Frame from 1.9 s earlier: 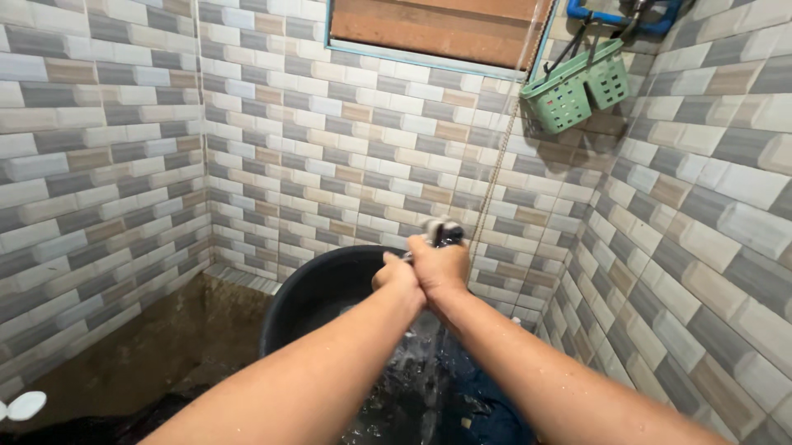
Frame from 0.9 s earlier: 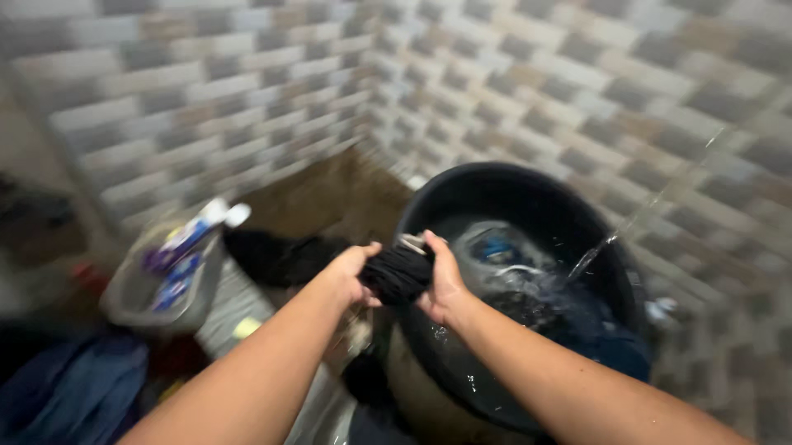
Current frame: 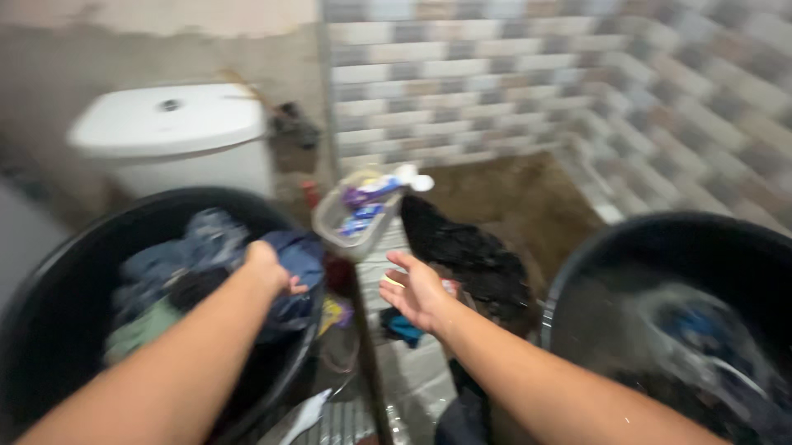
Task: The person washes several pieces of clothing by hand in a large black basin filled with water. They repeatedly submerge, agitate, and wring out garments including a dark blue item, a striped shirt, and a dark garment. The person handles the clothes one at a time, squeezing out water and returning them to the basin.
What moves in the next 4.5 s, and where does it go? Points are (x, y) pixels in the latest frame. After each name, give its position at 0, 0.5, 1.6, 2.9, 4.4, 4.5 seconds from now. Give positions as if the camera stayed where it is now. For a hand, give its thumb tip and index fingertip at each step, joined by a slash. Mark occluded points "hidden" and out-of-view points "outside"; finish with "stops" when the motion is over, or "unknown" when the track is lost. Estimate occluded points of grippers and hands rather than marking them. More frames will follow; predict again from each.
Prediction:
black patterned garment with grey lining: hidden (688, 431) outside outside outside outside
left hand: (265, 243)/(281, 257) (639, 355)/(652, 359) outside/(645, 425) outside/(745, 334) outside outside
right hand: (399, 257)/(388, 257) outside outside outside outside outside

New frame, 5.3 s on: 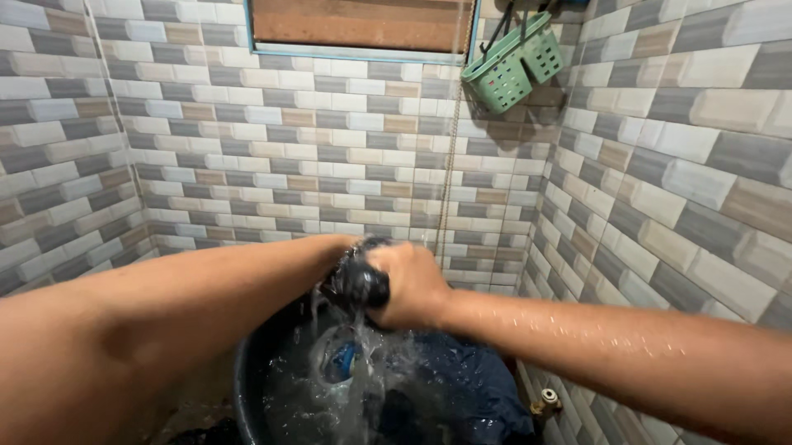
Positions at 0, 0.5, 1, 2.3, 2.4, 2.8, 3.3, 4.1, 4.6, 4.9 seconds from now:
black patterned garment with grey lining: (359, 278) (397, 361) outside outside outside (367, 345) (365, 280) (359, 261) (370, 282) (383, 282)
left hand: (400, 269)/(407, 280) (365, 340)/(365, 353) outside/(360, 426) outside outside (375, 412)/(338, 351) (336, 251)/(323, 241) (334, 237)/(357, 242) (383, 252)/(398, 275) (365, 256)/(387, 274)
right hand: (369, 299)/(369, 285) (431, 334)/(422, 361) outside/(402, 433) outside (403, 444)/outside (389, 281)/(383, 288) (434, 269)/(404, 304) (364, 226)/(374, 232) (367, 249)/(364, 242) (388, 245)/(386, 261)

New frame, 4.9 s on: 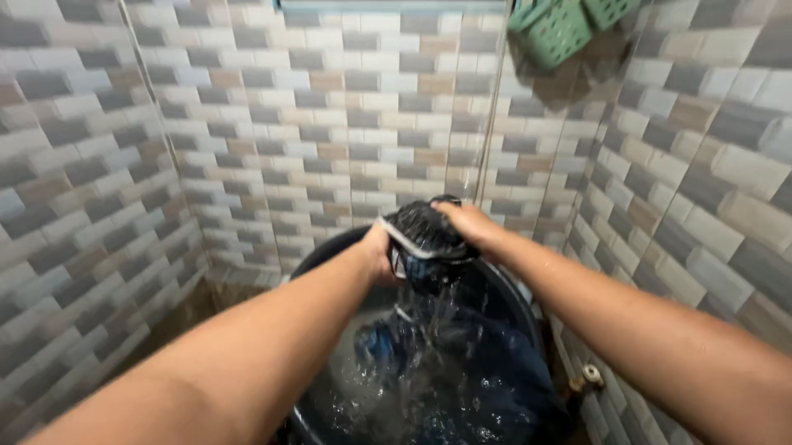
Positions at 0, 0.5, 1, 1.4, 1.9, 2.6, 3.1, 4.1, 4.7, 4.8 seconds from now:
black patterned garment with grey lining: (427, 241) (441, 381) (411, 417) (413, 437) (419, 424) (412, 292) (421, 226) (429, 235) (417, 329) (418, 339)
left hand: (409, 214)/(431, 233) (405, 392)/(409, 350) outside/(404, 426) outside/(394, 424) (404, 438)/(400, 426) (412, 341)/(367, 270) (380, 236)/(363, 226) (415, 212)/(445, 218) (470, 276)/(481, 296) (471, 286)/(477, 303)
right hand: (435, 202)/(430, 220) (449, 353)/(460, 361) (427, 443)/(430, 417) outside outside/(451, 421) (422, 260)/(414, 242) (471, 195)/(458, 187) (439, 206)/(445, 195) (416, 373)/(403, 358) (420, 384)/(406, 369)

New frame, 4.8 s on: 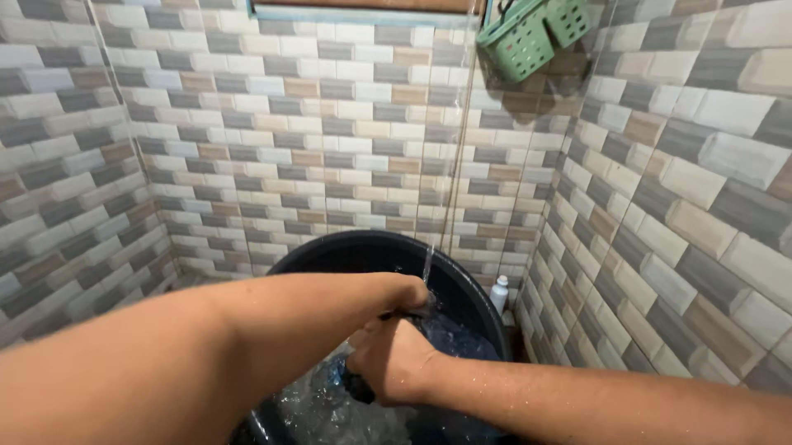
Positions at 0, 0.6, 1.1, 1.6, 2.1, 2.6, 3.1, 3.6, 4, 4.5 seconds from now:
black patterned garment with grey lining: (384, 340) (387, 392) outside outside outside (381, 366) (371, 273) (407, 274) (397, 240) (346, 282)
left hand: (436, 285)/(444, 303) (357, 395)/(327, 378) outside/(354, 419) outside outside (333, 394)/(364, 397) (326, 230)/(371, 235) (401, 219)/(412, 227) (347, 211)/(377, 221) (391, 205)/(413, 231)
right hand: (386, 385)/(372, 371) (409, 374)/(419, 378) outside outside (405, 436)/(405, 420) (399, 338)/(382, 318) (406, 261)/(388, 255) (471, 259)/(398, 262) (408, 220)/(405, 219) (350, 341)/(326, 304)

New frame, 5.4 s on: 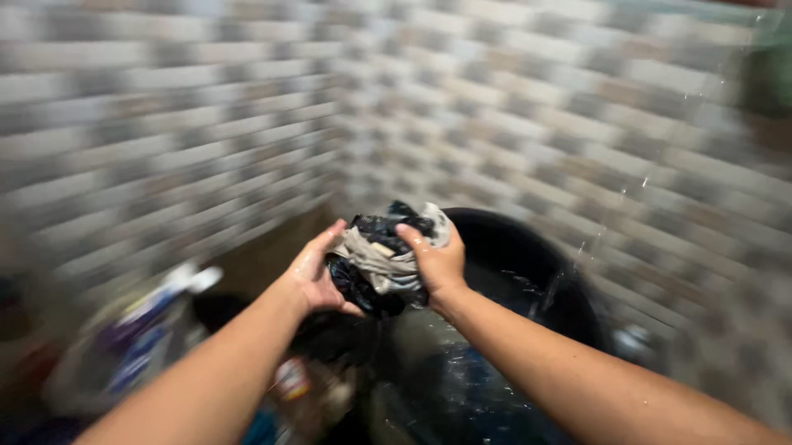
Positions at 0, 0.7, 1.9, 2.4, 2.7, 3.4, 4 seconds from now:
black patterned garment with grey lining: (384, 260) outside hidden hidden hidden hidden hidden
light grey and blue striped garment: hidden hidden (466, 377) (459, 371) (483, 393) (548, 255) (597, 234)
left hand: (339, 224)/(370, 244) outside (448, 428)/(430, 396) outside/(434, 418) (452, 442)/(446, 405) (507, 315)/(482, 299) (598, 168)/(619, 182)
right hand: (402, 227)/(418, 214) outside (473, 411)/(485, 380) (453, 440)/(465, 422) (480, 411)/(481, 412) (634, 176)/(617, 183) (657, 258)/(572, 231)

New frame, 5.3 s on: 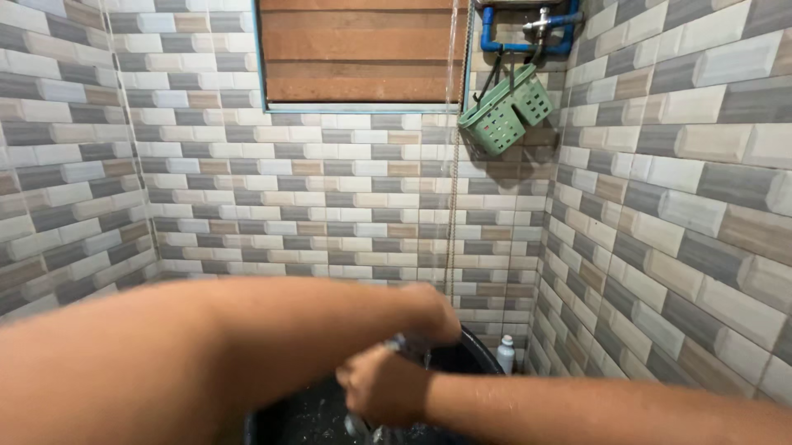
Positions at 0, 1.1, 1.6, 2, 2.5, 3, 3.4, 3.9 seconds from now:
light grey and blue striped garment: (398, 352) outside outside outside outside (404, 329) (412, 321) (383, 307)
left hand: (368, 268)/(393, 279) outside outside outside outside (359, 352)/(359, 337) (383, 291)/(411, 292) (370, 297)/(405, 312)
right hand: (368, 411)/(374, 402) outside outside outside outside (451, 288)/(433, 287) (443, 304)/(408, 314) (397, 284)/(395, 282)

